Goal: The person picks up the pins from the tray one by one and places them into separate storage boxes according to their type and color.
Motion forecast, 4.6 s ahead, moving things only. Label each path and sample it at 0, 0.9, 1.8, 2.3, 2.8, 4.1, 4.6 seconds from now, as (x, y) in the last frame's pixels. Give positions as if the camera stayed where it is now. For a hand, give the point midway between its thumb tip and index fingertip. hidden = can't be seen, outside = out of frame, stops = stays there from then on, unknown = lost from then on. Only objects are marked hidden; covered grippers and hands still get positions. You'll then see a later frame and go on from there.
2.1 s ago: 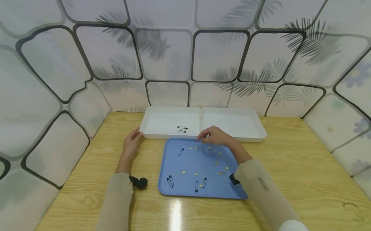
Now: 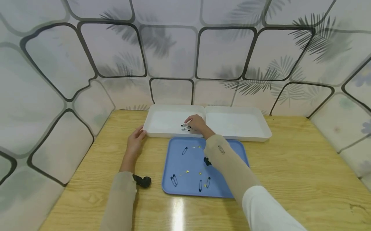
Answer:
right hand: (187, 124) (183, 129) (185, 144) (186, 147) stops

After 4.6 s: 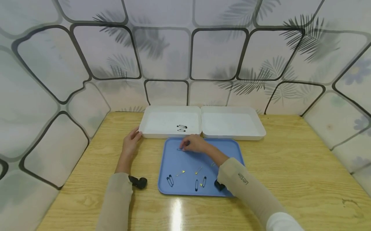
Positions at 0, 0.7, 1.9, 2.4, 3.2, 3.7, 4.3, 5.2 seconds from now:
black safety pin: (180, 150) (181, 141) (182, 120) (183, 121) stops
right hand: (182, 149) (183, 142) (183, 120) (184, 121) (186, 121) (181, 118) (183, 128) (201, 166)

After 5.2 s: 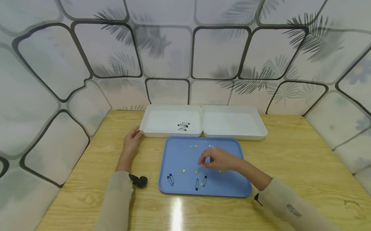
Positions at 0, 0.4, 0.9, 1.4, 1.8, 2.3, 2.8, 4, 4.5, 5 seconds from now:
black safety pin: (205, 181) (205, 181) (204, 180) (203, 176) (203, 173) (204, 174) (205, 177) (204, 173) (205, 172) (202, 160)
right hand: (201, 166) (202, 175) (204, 177) (206, 175) (205, 175) (207, 174) (207, 175) (204, 173) (206, 172) (204, 159)

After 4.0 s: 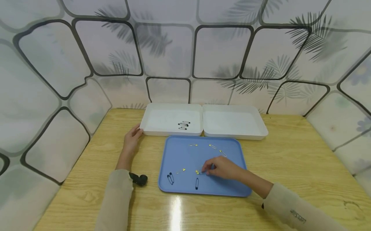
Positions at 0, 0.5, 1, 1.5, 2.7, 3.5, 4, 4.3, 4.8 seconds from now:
black safety pin: (205, 173) (206, 172) (203, 160) (198, 146) (183, 115) (184, 126) stops
right hand: (204, 173) (206, 172) (205, 159) (199, 145) (184, 115) (183, 124) stops

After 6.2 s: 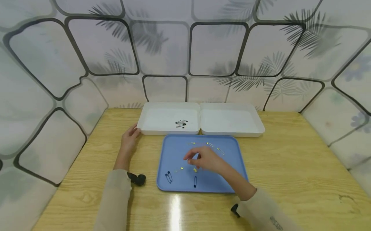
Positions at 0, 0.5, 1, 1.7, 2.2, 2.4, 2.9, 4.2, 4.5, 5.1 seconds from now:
black safety pin: (195, 182) (195, 182) (195, 182) (196, 176) (197, 177) (196, 177) (195, 176) (194, 152) (192, 143) (188, 128)
right hand: (186, 161) (190, 172) (193, 180) (197, 175) (199, 175) (199, 175) (198, 174) (197, 151) (195, 142) (190, 127)

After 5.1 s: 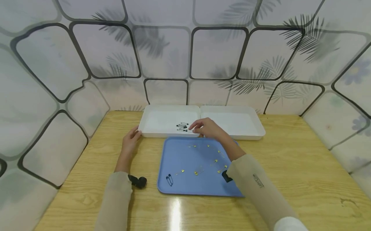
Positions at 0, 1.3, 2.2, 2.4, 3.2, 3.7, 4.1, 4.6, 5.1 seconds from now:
black safety pin: (189, 131) (174, 123) (174, 127) stops
right hand: (191, 130) (175, 123) (176, 127) (176, 126) (170, 128) (170, 148) (172, 160) (171, 167) (171, 176)

